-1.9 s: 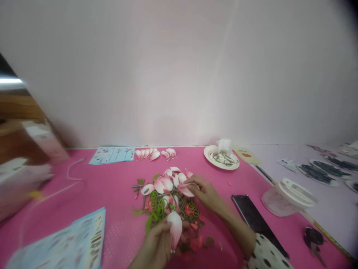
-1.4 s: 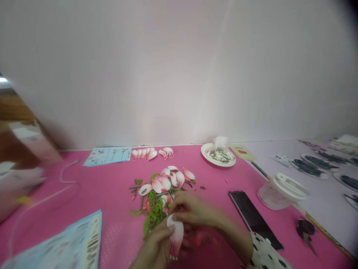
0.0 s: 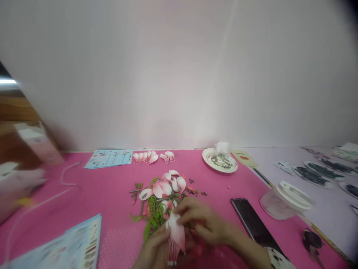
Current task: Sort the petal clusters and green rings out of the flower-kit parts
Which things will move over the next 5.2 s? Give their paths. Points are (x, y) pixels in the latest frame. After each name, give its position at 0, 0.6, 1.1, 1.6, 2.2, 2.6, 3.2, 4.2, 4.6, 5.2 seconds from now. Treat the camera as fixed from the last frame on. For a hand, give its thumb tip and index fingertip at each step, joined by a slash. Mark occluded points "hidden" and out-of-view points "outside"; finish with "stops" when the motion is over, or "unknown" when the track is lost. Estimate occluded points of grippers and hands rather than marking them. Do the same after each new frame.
stack of pink-white petals: (176, 236) (168, 225) (166, 226) (166, 229) (167, 225) (165, 223) (164, 222) (168, 228) stops
left hand: (175, 226)/(182, 214) (167, 219)/(170, 209) (165, 215)/(166, 203) (164, 215)/(163, 201) (165, 221)/(163, 198) (164, 218)/(160, 197) (163, 217)/(157, 197) (168, 223)/(163, 202) stops
right hand: (190, 216)/(178, 220) (182, 185)/(183, 187) (182, 186)/(186, 190) (177, 198)/(179, 205) (186, 188)/(186, 192) (184, 181)/(189, 191) (170, 221)/(166, 229) (177, 240)/(174, 233) (179, 239)/(174, 232) (176, 246)/(172, 240)

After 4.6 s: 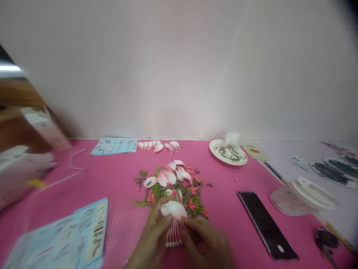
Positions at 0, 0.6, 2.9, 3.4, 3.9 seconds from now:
stack of pink-white petals: (174, 219) (173, 217) (193, 146) (188, 144) (191, 146)
right hand: (185, 230)/(179, 222) (181, 235)/(177, 229) (191, 148)/(194, 145) (188, 146)/(191, 143) (187, 152)/(188, 150)

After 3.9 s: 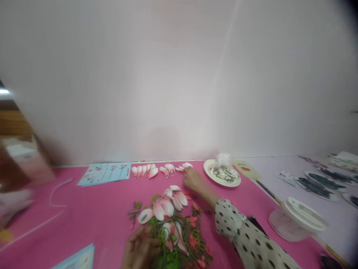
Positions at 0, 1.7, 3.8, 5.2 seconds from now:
left hand: (147, 238)/(141, 229) (176, 252)/(180, 255) outside unknown
right hand: (182, 176)/(183, 174) (188, 211)/(185, 204) outside (172, 203)/(177, 202)

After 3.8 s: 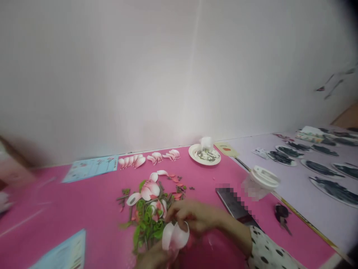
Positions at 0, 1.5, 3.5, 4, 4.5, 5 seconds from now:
stack of pink-white petals: (175, 238) hidden (169, 228) (171, 228) (173, 232) (160, 228)
right hand: (188, 225)/(191, 232) (158, 183)/(163, 182) (175, 227)/(172, 218) (176, 221)/(179, 220) (175, 222)/(172, 223) (170, 200)/(167, 195)

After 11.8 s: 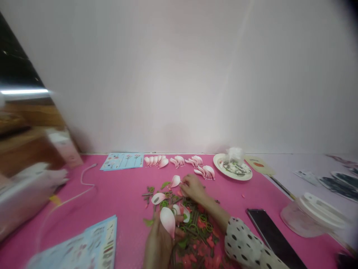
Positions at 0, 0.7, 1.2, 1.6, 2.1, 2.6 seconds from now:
single pink-white petal: (175, 181) (175, 181) (176, 188) (182, 206) hidden hidden
left hand: (162, 210)/(173, 209) (164, 212)/(173, 214) (166, 211)/(172, 215) (169, 212)/(179, 214) (168, 210)/(179, 211) (161, 211)/(167, 204)
right hand: (182, 183)/(182, 186) (180, 199)/(172, 197) (182, 183)/(176, 184) (182, 197)/(174, 199) (176, 199)/(170, 195) (185, 207)/(184, 208)

